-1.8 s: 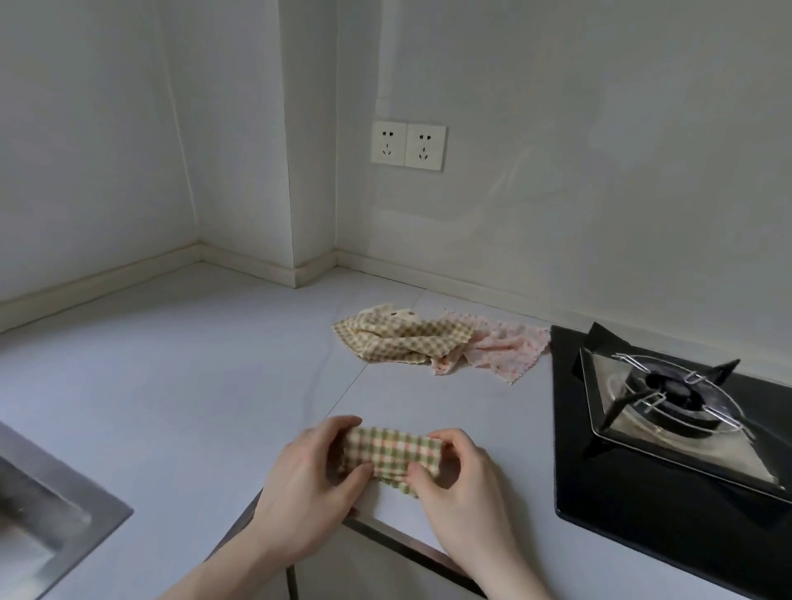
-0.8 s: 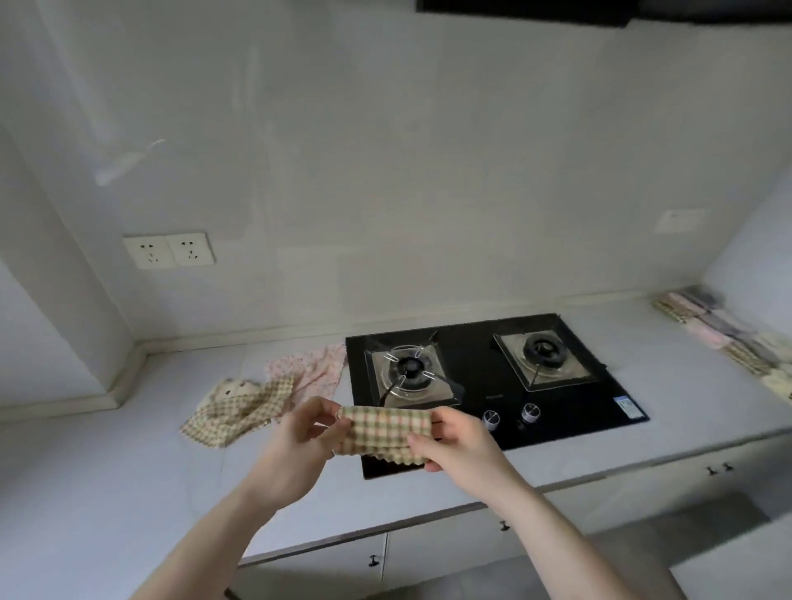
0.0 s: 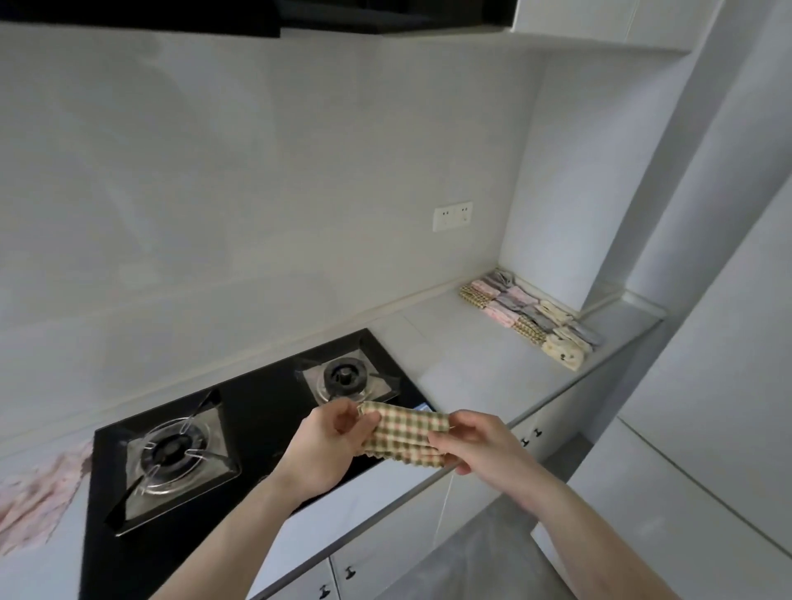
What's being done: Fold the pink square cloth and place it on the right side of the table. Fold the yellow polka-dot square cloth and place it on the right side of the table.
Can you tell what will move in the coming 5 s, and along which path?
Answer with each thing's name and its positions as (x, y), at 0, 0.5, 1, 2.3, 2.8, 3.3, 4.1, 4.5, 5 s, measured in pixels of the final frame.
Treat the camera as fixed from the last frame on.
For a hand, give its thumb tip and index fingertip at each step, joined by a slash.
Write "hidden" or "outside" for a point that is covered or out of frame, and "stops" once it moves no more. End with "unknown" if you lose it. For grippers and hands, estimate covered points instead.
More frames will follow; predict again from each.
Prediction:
green and tan plaid cloth: (403, 434) (479, 347) (503, 304) (471, 280) (474, 284) hidden hidden hidden hidden
left hand: (377, 415)/(368, 434) (448, 349)/(440, 352) (442, 306)/(439, 305) (441, 308)/(436, 309) (422, 327)/(416, 329) (318, 476)/(308, 472) outside outside outside
right hand: (430, 433)/(430, 430) (487, 369)/(494, 371) (511, 336)/(512, 337) (471, 304)/(471, 304) (452, 330)/(456, 328) (337, 399)/(327, 384) (61, 583)/(41, 566) (7, 565)/outside outside

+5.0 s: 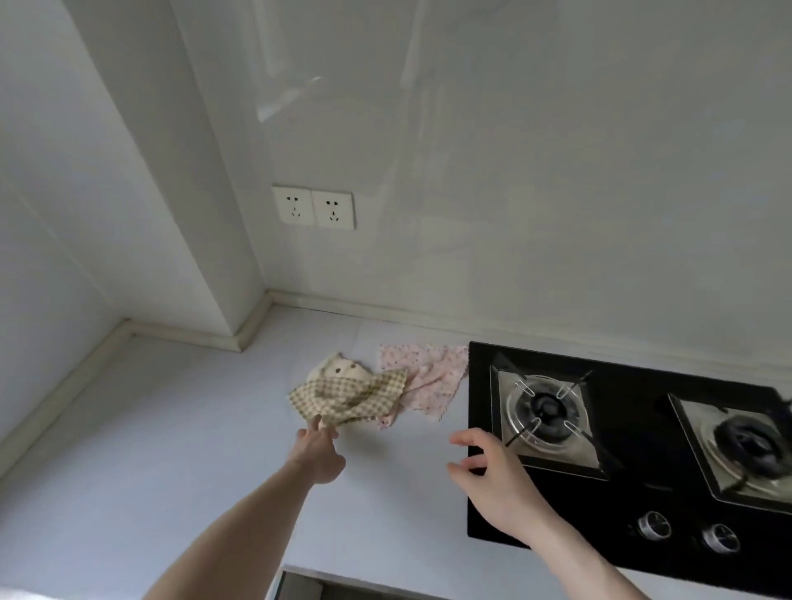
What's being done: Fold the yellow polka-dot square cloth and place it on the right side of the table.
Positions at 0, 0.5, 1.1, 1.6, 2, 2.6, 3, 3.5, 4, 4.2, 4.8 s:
yellow gingham cloth: (346, 397) (364, 398) (382, 509) (409, 535) (421, 518) (402, 462) (407, 464) (422, 479) (419, 505) (412, 496) (430, 428)
left hand: (336, 456)/(334, 429) (344, 385)/(347, 382) (374, 507)/(398, 500) (421, 545)/(453, 535) (361, 517)/(367, 547) (392, 489)/(354, 463) (359, 488)/(377, 474) outside/(400, 568) outside (366, 595)/(387, 584) (352, 503)/(360, 491)
right hand: (450, 465)/(448, 441) (425, 467)/(425, 446) (398, 577)/(414, 515) outside/(454, 545) (456, 543)/(452, 566) (469, 454)/(456, 445) (427, 522)/(429, 521) outside/(451, 564) outside/(439, 587) (448, 585)/(446, 583) (500, 505)/(485, 523)

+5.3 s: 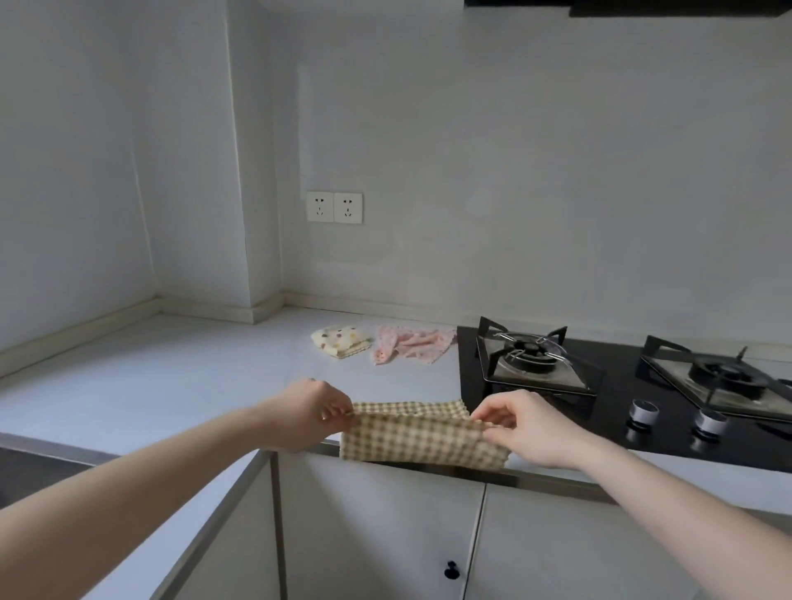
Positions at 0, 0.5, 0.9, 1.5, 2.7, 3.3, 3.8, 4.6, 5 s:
yellow gingham cloth: (418, 435) (415, 425) (412, 427) (405, 420) (378, 419) (393, 402) (381, 409) stops
left hand: (356, 415)/(343, 426) (351, 406)/(343, 413) (355, 408)/(352, 394) (343, 411)/(354, 401) (365, 414)/(341, 382) (363, 401)/(343, 387) (343, 398)/(345, 387) (370, 400)/(363, 387) (372, 406)/(365, 411)
right hand: (484, 436)/(472, 428) (460, 395)/(463, 388) (453, 409)/(463, 396) (432, 375)/(436, 369) (387, 406)/(395, 406) (403, 402)/(409, 396) (408, 416)/(401, 414) (390, 413)/(400, 409) (396, 427)/(395, 406)

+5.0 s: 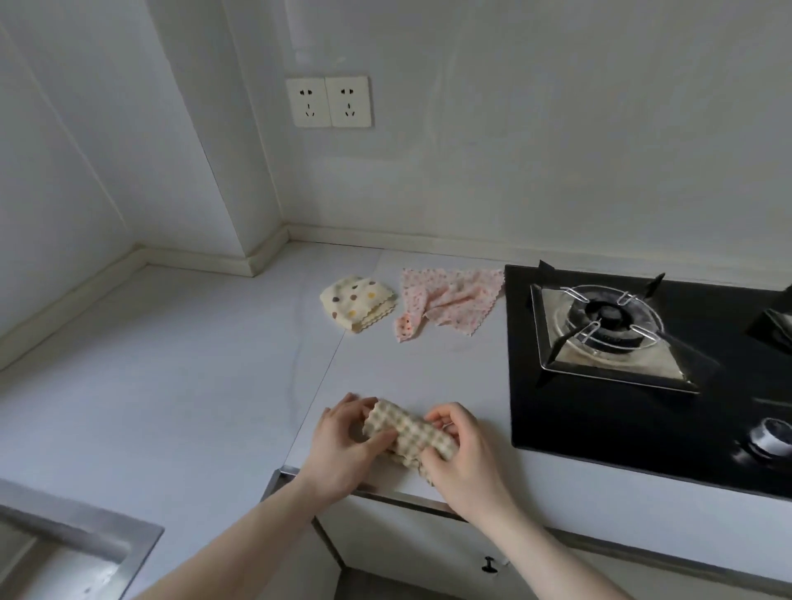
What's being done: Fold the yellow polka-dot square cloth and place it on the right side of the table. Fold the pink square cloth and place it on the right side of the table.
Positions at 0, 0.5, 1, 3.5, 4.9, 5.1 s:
yellow gingham cloth: (408, 437) (687, 441) outside outside hidden hidden
left hand: (395, 432)/(387, 433) (607, 368)/(571, 370) outside outside outside (769, 466)/(742, 417)
right hand: (429, 455)/(427, 430) (737, 468)/(717, 469) unknown

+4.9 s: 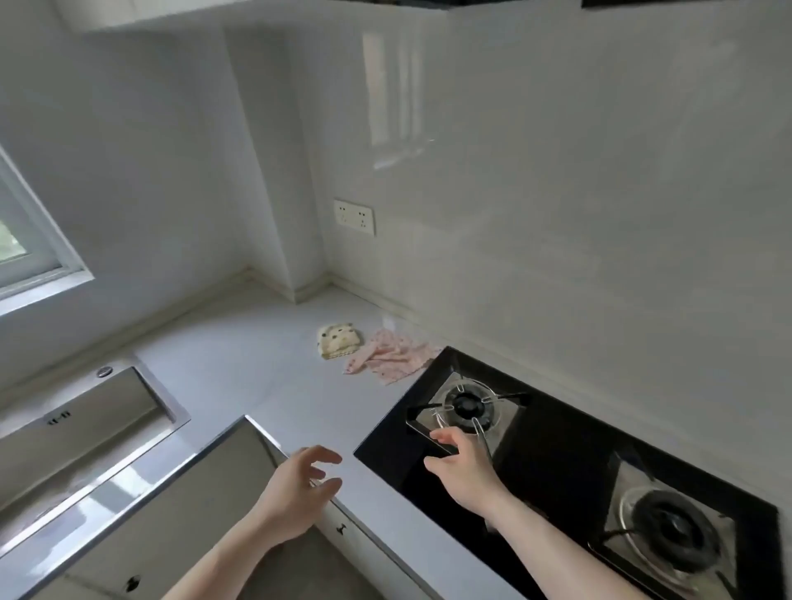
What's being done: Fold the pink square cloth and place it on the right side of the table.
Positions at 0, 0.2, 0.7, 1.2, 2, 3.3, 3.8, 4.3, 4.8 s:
pink dotted cloth: (392, 355) (392, 355) (392, 355) (392, 355) (386, 353) (300, 430) (316, 444) (334, 432) (351, 409)
left hand: (337, 478)/(344, 461) (297, 451)/(304, 436) (308, 390)/(316, 381) (326, 384)/(339, 368) (337, 386)/(344, 370) (222, 438)/(226, 420) (218, 405)/(216, 406) (259, 386)/(258, 395) (281, 373)/(286, 375)
right hand: (427, 458)/(429, 433) (389, 430)/(391, 410) (360, 402)/(368, 386) (347, 405)/(353, 391) (344, 430)/(349, 410) (276, 456)/(272, 461) (269, 451)/(277, 462) (327, 430)/(327, 434) (343, 400)/(342, 405)

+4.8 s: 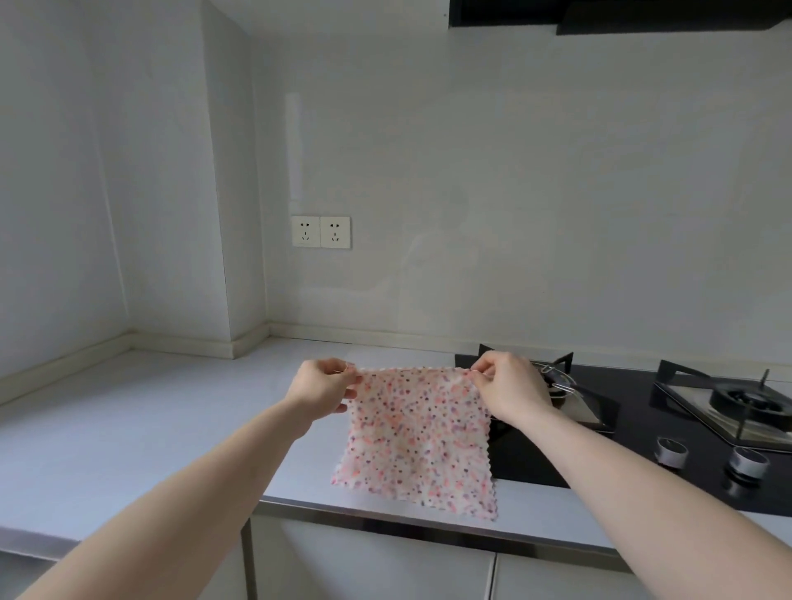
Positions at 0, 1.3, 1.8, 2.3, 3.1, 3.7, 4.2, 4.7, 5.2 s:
pink dotted cloth: (418, 439) (432, 479) (433, 476) (434, 464) (394, 467) (395, 462) (398, 464) (396, 452) (386, 451)
left hand: (354, 371)/(356, 377) (404, 468)/(403, 434) (397, 433)/(389, 423) (371, 447)/(361, 430) (351, 436)/(363, 437) (375, 449)/(364, 435) (376, 451)/(363, 435) (373, 448)/(362, 434) (357, 442)/(362, 439)
right hand: (471, 373)/(472, 379) (477, 460)/(490, 438) (474, 457)/(479, 454) (489, 427)/(495, 422) (380, 432)/(388, 420) (403, 438)/(415, 438) (401, 445)/(410, 438) (408, 442)/(408, 438) (399, 472)/(395, 469)

